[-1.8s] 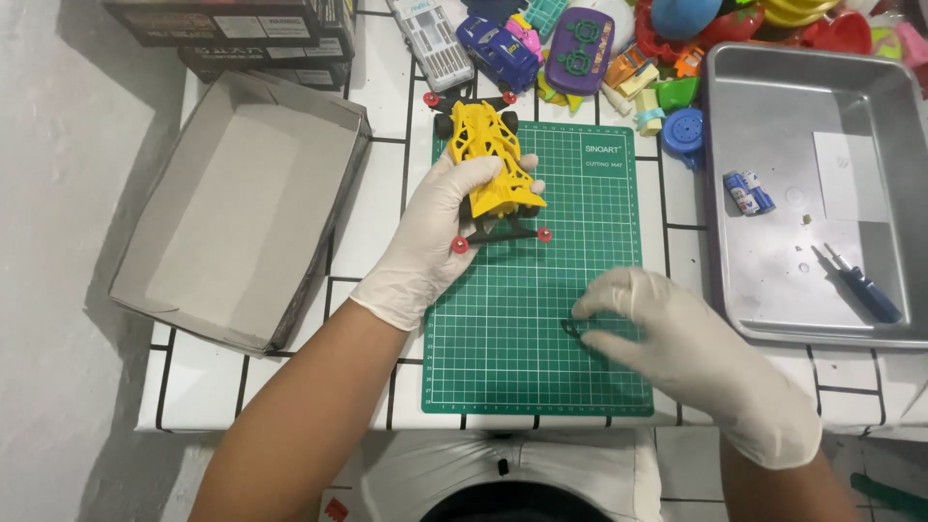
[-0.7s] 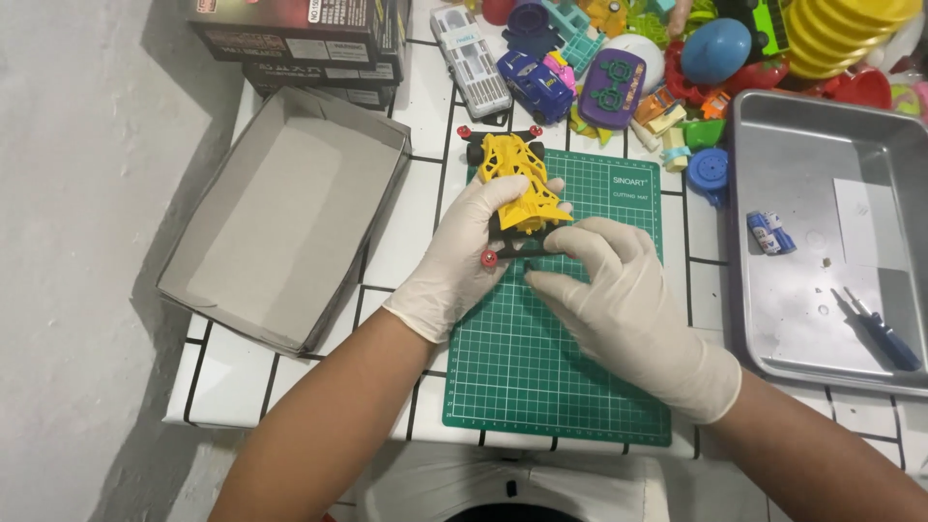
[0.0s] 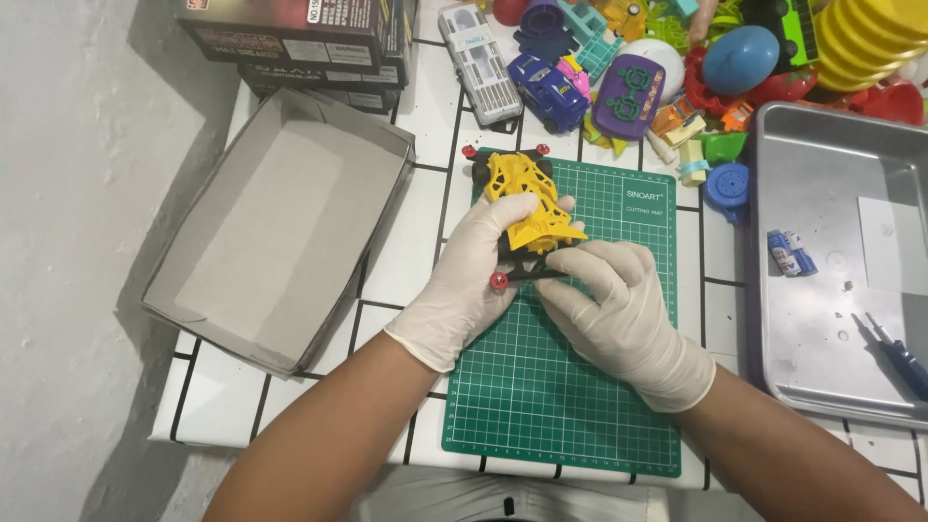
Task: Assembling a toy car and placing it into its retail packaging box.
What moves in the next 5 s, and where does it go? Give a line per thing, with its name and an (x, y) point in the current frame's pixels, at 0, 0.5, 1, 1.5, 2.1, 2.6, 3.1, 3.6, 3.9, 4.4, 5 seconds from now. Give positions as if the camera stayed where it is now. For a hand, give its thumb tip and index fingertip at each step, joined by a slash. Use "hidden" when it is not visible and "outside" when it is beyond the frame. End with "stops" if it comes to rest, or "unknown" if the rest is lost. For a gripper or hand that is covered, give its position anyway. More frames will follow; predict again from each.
yellow toy car body shell: (528, 200) (528, 202) (531, 205) (528, 205) (531, 201) (536, 201) (548, 204) (603, 245) (637, 315) (603, 334) (615, 352)
black toy car chassis with red rollers: (523, 215) (524, 217) (524, 219) (523, 222) (525, 218) (529, 218) (543, 215) (596, 255) (627, 322) (601, 342) (611, 360)
gray cardboard box tray: (280, 231) (280, 231) (280, 231) (280, 231) (280, 231) (280, 231) (280, 231) (280, 231) (280, 231) (280, 231) (315, 255)
left hand: (531, 198)/(530, 178) (532, 197)/(531, 178) (533, 197)/(535, 183) (536, 191)/(535, 179) (536, 196)/(537, 177) (540, 198)/(540, 176) (556, 209)/(554, 173) (601, 251)/(592, 210) (632, 321)/(626, 305) (564, 344)/(529, 301) (392, 329)/(390, 296)
right hand: (547, 277)/(540, 287) (553, 271)/(546, 285) (558, 262)/(561, 272) (560, 254)/(547, 259) (561, 251)/(544, 256) (565, 250)/(540, 257) (564, 322)/(623, 192) (593, 333)/(629, 246) (607, 390)/(642, 312) (593, 400)/(607, 342) (590, 409)/(619, 354)

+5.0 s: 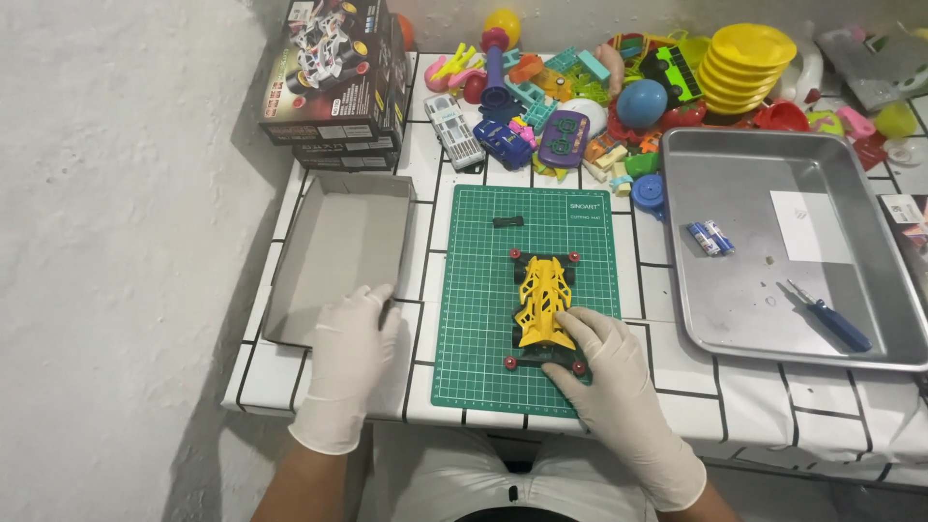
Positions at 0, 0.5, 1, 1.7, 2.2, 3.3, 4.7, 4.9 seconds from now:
yellow toy car body shell: (544, 302) (544, 302) (552, 312) (546, 288) (545, 283) (541, 279) (534, 277) (546, 280)
black toy car chassis with red rollers: (544, 310) (544, 310) (551, 319) (547, 296) (546, 292) (543, 290) stops
gray cardboard box tray: (339, 261) (382, 266) stops
left hand: (392, 309)/(392, 289) (491, 329)/(454, 267) (542, 383)/(532, 292) (547, 352)/(546, 288) (549, 348)/(551, 287) (546, 346)/(547, 284) (545, 343)/(518, 289) (544, 344)/(520, 288)
right hand: (549, 366)/(562, 315) (558, 376)/(575, 314) (561, 369)/(571, 305) (562, 345)/(580, 334) (563, 339)/(578, 338) (578, 335)/(579, 343) (570, 315)/(562, 307) (588, 310)/(581, 297)

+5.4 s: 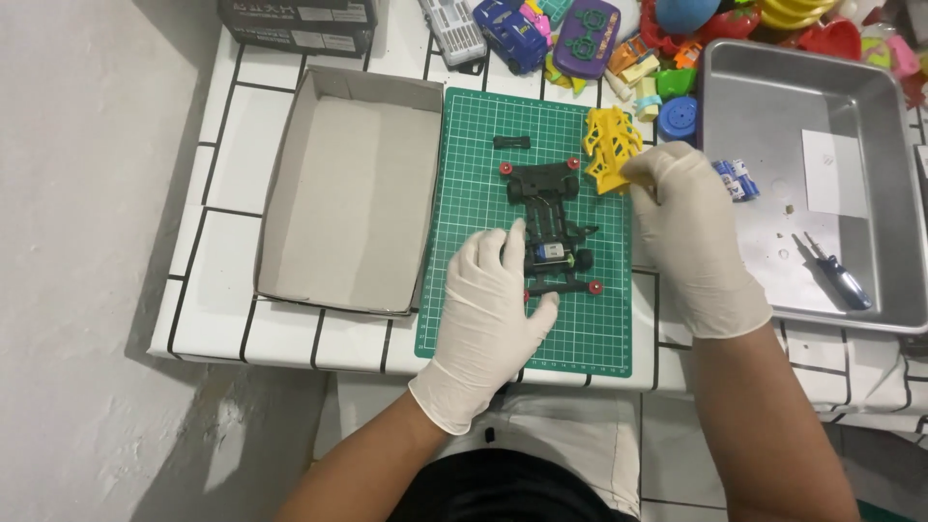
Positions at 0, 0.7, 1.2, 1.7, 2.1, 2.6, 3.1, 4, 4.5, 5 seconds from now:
flat black plastic bar: (510, 142) (509, 141) (537, 205) (541, 208) stops
right hand: (638, 188)/(624, 171) (533, 143)/(518, 131) (552, 206)/(538, 199) (559, 214)/(549, 207) (560, 215)/(550, 206) (557, 215)/(550, 209) (559, 219)/(554, 215) (563, 213)/(552, 206) (557, 218)/(547, 211) (560, 216)/(556, 203)

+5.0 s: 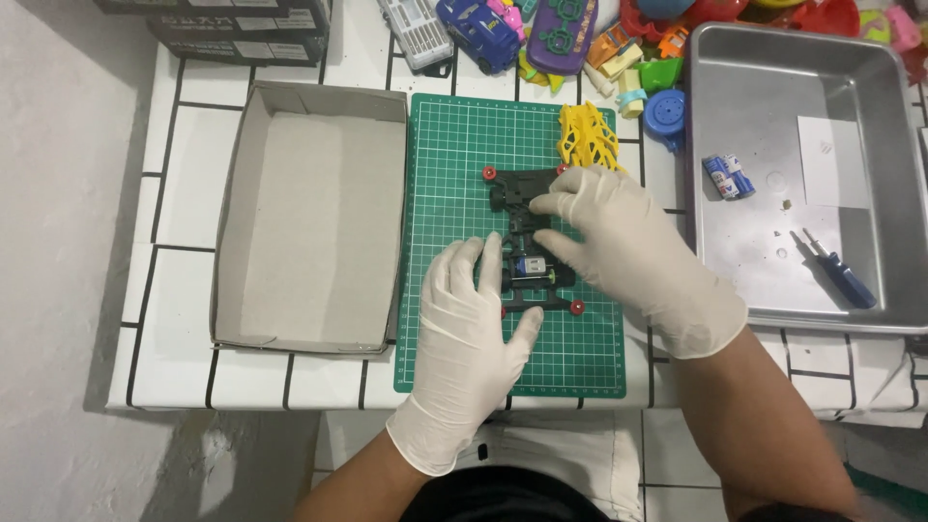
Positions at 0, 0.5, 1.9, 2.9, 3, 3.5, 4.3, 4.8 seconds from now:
yellow toy car body shell: (589, 141) (590, 153) (555, 234) (539, 227) (538, 228) (533, 231) (531, 208) (532, 208)
black toy car chassis with red rollers: (531, 239) (531, 236) (529, 240) (532, 236) (530, 237) (531, 242) (531, 218) (531, 223)
left hand: (534, 314)/(493, 239) (534, 313)/(492, 238) (539, 303)/(492, 238) (538, 300)/(498, 238) (537, 300)/(498, 238) (536, 303)/(496, 240) (505, 264)/(490, 224) (527, 224)/(494, 218)
right hand: (543, 229)/(537, 214) (619, 213)/(609, 173) (581, 282)/(567, 268) (556, 276)/(547, 254) (554, 277)/(545, 255) (545, 287)/(542, 259) (551, 317)/(541, 242) (541, 299)/(536, 240)

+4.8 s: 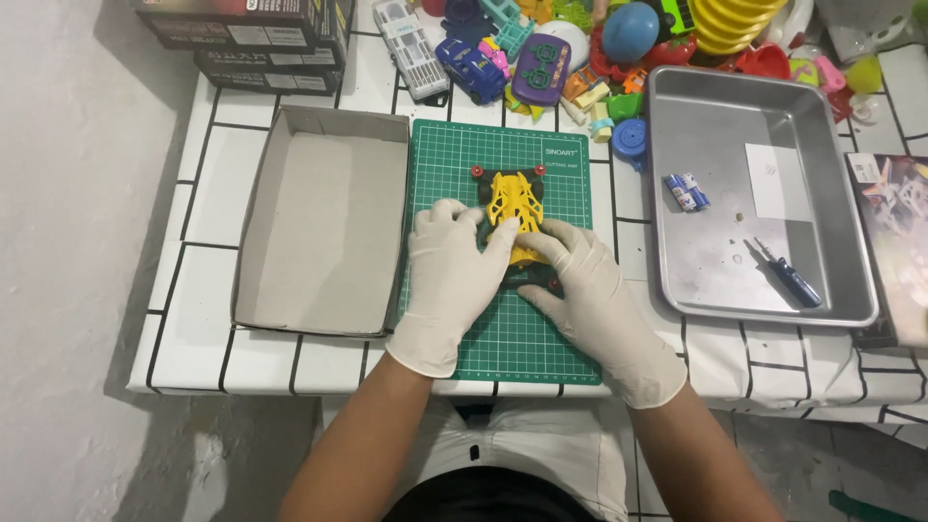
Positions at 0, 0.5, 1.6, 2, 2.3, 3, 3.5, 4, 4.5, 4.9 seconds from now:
yellow toy car body shell: (516, 215) (547, 130) (504, 153) (483, 152) (485, 152) (487, 154) (497, 163) (501, 165) (507, 171) (509, 171)
black toy car chassis with red rollers: (515, 228) (545, 143) (501, 165) (482, 163) (482, 163) (485, 167) (492, 176) (496, 179) (503, 185) (505, 185)
small black plastic clip: hidden hidden hidden (549, 234) (547, 236) (510, 232) (517, 219) (521, 218) (531, 214) hidden
left hand: (510, 223)/(482, 222) (571, 148)/(526, 117) (513, 149)/(505, 139) (487, 140)/(484, 141) (489, 138)/(483, 143) (492, 138)/(487, 144) (503, 140)/(495, 151) (507, 142)/(499, 157) (509, 146)/(505, 160) (511, 146)/(507, 161)
right hand: (524, 292)/(518, 238) (549, 233)/(558, 171) (542, 229)/(558, 156) (555, 249)/(546, 219) (553, 250)/(547, 237) (518, 241)/(522, 245) (516, 225)/(515, 234) (521, 217)/(519, 230) (519, 218)/(542, 225) (523, 204)/(537, 212)

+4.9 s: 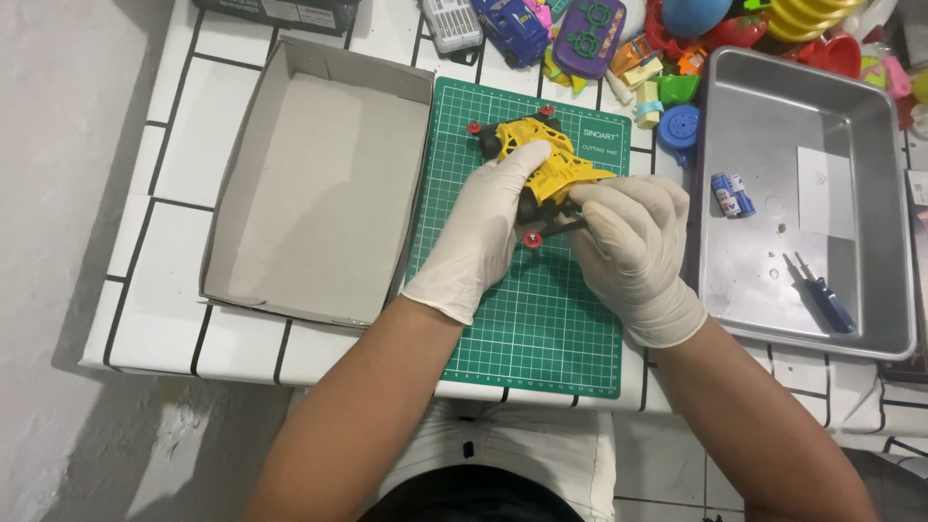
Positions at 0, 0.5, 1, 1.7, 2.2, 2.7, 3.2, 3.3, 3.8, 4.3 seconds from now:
yellow toy car body shell: (550, 158) (554, 160) (555, 160) (564, 165) (569, 223) (557, 261) (548, 271) (547, 271) (545, 236) (338, 167)
black toy car chassis with red rollers: (542, 174) (545, 177) (547, 177) (560, 180) (565, 237) (553, 274) (547, 280) (546, 280) (540, 247) (340, 179)
left hand: (561, 130)/(545, 144) (566, 130)/(552, 143) (566, 135)/(551, 143) (587, 148)/(561, 145) (592, 226)/(564, 215) (566, 273)/(518, 242) (520, 347)/(511, 250) (521, 344)/(512, 254) (509, 317)/(504, 226) (326, 260)/(306, 160)
right hand: (561, 199)/(586, 214) (570, 195)/(553, 210) (583, 199)/(554, 215) (579, 265)/(647, 165) (561, 320)/(609, 219) (546, 348)/(602, 235) (540, 359)/(589, 271) (537, 358)/(588, 275) (532, 338)/(585, 252) (332, 269)/(383, 181)

